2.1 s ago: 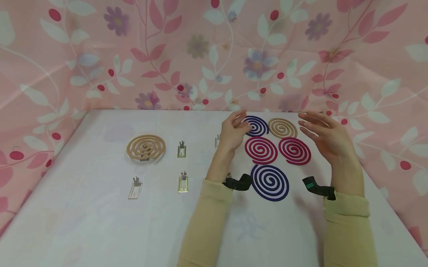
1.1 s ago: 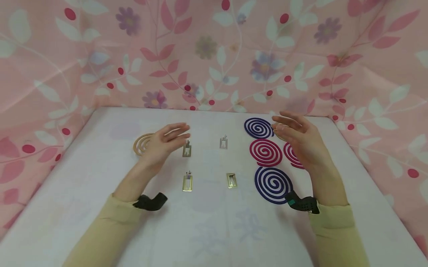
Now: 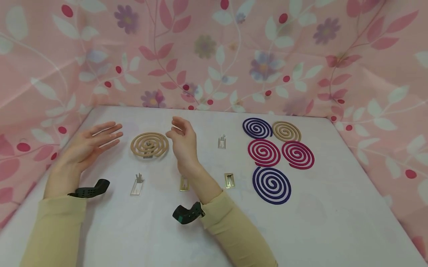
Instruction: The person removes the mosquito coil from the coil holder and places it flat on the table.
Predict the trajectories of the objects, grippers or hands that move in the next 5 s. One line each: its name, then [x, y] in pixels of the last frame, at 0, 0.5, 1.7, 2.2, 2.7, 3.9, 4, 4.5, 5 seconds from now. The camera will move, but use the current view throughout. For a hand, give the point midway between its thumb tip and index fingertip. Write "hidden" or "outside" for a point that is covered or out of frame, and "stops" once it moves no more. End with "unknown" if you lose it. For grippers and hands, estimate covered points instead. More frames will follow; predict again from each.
tan spiral mosquito coil: [149, 145] [149, 145] [148, 144] [148, 143] [147, 140] [164, 129] [166, 130] [200, 138] [234, 140]
left hand: [112, 129] [123, 136] [128, 138] [127, 136] [126, 134] [142, 126] [143, 126] [180, 132] [213, 133]
right hand: [167, 126] [160, 145] [157, 149] [155, 147] [158, 143] [183, 124] [184, 126] [219, 133] [250, 136]

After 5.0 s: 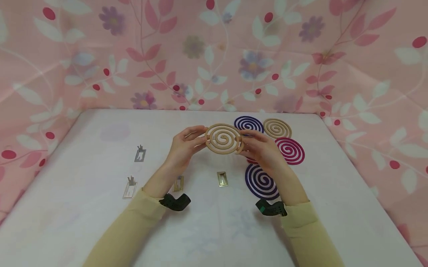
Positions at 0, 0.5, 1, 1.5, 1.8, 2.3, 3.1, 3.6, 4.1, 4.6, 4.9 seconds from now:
tan spiral mosquito coil: [223, 139] [247, 135] [261, 136] [264, 138] [266, 138] [274, 143] [292, 154] [299, 161] [302, 169] [302, 175] [303, 177]
left hand: [204, 133] [228, 128] [244, 130] [247, 132] [249, 134] [258, 141] [277, 154] [284, 163] [288, 171] [290, 173] [290, 174]
right hand: [240, 134] [262, 133] [278, 131] [281, 133] [282, 133] [291, 138] [308, 147] [312, 154] [311, 159] [315, 164] [315, 167]

